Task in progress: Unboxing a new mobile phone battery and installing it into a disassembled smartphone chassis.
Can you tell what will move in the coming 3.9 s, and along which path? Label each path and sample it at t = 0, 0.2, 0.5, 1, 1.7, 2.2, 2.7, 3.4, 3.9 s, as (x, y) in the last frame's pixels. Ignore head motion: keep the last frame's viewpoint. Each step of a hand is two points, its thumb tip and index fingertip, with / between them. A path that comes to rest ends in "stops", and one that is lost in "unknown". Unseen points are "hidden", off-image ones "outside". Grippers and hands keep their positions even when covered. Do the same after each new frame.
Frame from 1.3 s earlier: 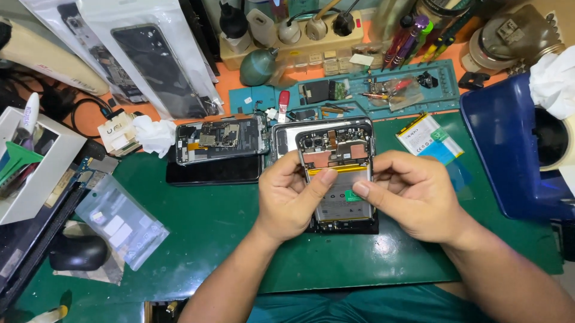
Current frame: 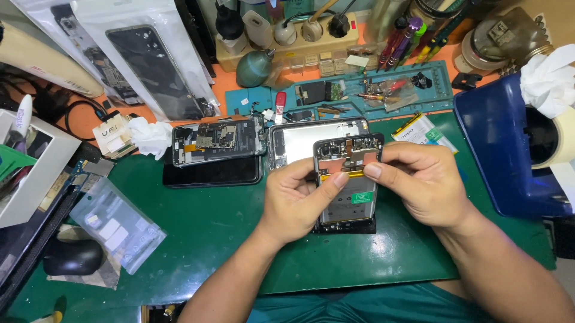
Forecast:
open smartphone chassis with battery: (347, 182) (345, 182) (338, 182) (330, 171) (340, 147) (339, 154) (340, 166) (347, 176) (347, 186)
left hand: (345, 174)/(343, 161) (350, 178)/(345, 159) (340, 171)/(337, 162) (326, 156)/(324, 150) (328, 169)/(334, 159) (324, 161)/(329, 157) (327, 164)/(333, 157) (332, 171)/(338, 166) (330, 177)/(334, 174)
right hand: (371, 165)/(366, 168) (363, 160)/(356, 162) (352, 171)/(351, 166) (348, 186)/(342, 182) (361, 171)/(357, 169) (363, 163)/(359, 175) (363, 163)/(354, 163) (365, 169)/(352, 172) (366, 166)/(348, 163)

